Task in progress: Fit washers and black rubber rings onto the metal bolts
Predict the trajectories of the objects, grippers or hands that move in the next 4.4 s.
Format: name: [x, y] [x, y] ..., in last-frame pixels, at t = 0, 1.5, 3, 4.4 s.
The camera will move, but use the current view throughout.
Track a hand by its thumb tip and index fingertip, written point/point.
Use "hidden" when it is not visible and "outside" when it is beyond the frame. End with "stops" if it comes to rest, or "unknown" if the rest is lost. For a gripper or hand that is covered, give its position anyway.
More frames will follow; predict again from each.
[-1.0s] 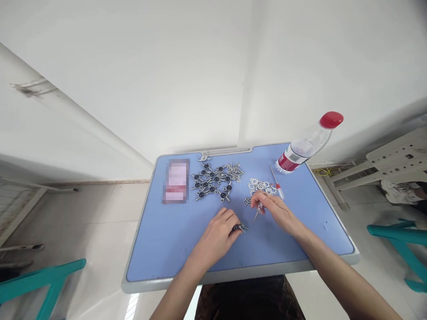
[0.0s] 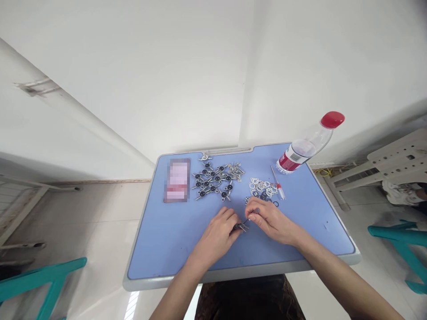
right hand: [250, 215]/[249, 221] [251, 226]/[238, 218] [247, 227]/[247, 227] [253, 225]/[240, 217]

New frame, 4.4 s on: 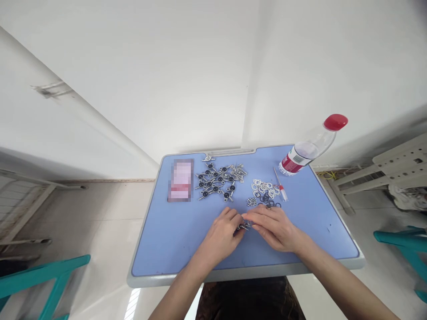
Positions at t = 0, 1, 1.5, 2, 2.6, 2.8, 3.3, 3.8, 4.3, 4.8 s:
metal bolt assembly with black knob: [243, 227] [240, 225] [240, 224] [241, 217] [242, 208] stops
small metal hex key: [246, 222] [245, 223] [249, 224] [248, 217] hidden hidden hidden hidden hidden [256, 207]
left hand: [243, 227]/[245, 228] [243, 227]/[247, 224] [245, 227]/[246, 226] [244, 220]/[245, 217] [242, 210]/[245, 208] stops
right hand: [256, 225]/[242, 217] [252, 221]/[241, 216] [254, 218]/[243, 212] [249, 212]/[249, 209] [250, 202]/[244, 194] [253, 203]/[242, 193] [249, 201]/[244, 192] [252, 201]/[242, 190] [246, 201]/[245, 190] [254, 195]/[253, 185]

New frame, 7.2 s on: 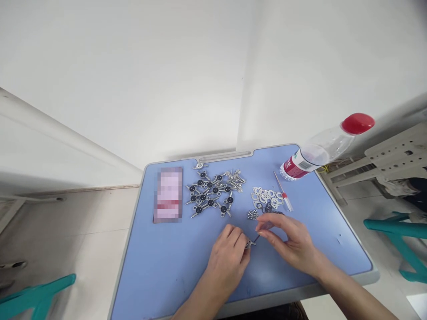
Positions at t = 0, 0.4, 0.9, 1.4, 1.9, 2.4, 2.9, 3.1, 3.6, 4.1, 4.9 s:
left hand: [244, 244]/[248, 250] [243, 243]/[248, 252] [244, 242]/[249, 249] [244, 240]/[249, 246] [244, 240]/[250, 245] stops
right hand: [263, 230]/[258, 222] [264, 224]/[260, 216] [275, 202]/[273, 194] [272, 203]/[269, 195] [283, 198]/[274, 193] [265, 215]/[262, 216] [263, 211]/[261, 215] [259, 218]/[257, 222] [252, 238]/[250, 239] [255, 240]/[252, 243] [273, 224]/[261, 223]

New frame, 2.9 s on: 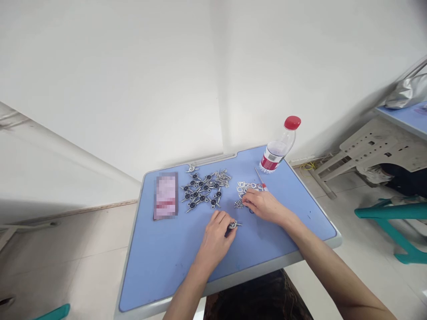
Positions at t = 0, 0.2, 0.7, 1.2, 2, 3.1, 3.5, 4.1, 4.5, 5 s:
small metal hex key: hidden hidden hidden hidden hidden [240, 220] [238, 221] [239, 258] [251, 262] [249, 239]
right hand: [246, 201]/[245, 204] [242, 205]/[241, 209] [237, 222]/[236, 224] [240, 224]/[239, 228] [246, 203]/[240, 205] [242, 213]/[236, 216] [239, 219]/[232, 217] [233, 225]/[226, 228] [237, 236]/[238, 237] [258, 248]/[245, 246]

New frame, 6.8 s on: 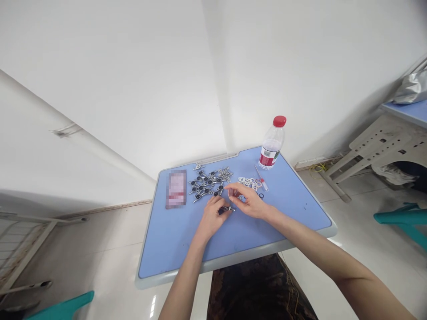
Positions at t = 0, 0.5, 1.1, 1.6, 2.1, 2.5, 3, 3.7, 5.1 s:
right hand: [232, 198]/[224, 190] [230, 201]/[220, 197] [227, 202]/[221, 200] [229, 199]/[221, 195] [230, 198]/[219, 193] [230, 198]/[219, 193] [229, 198]/[219, 194] stops

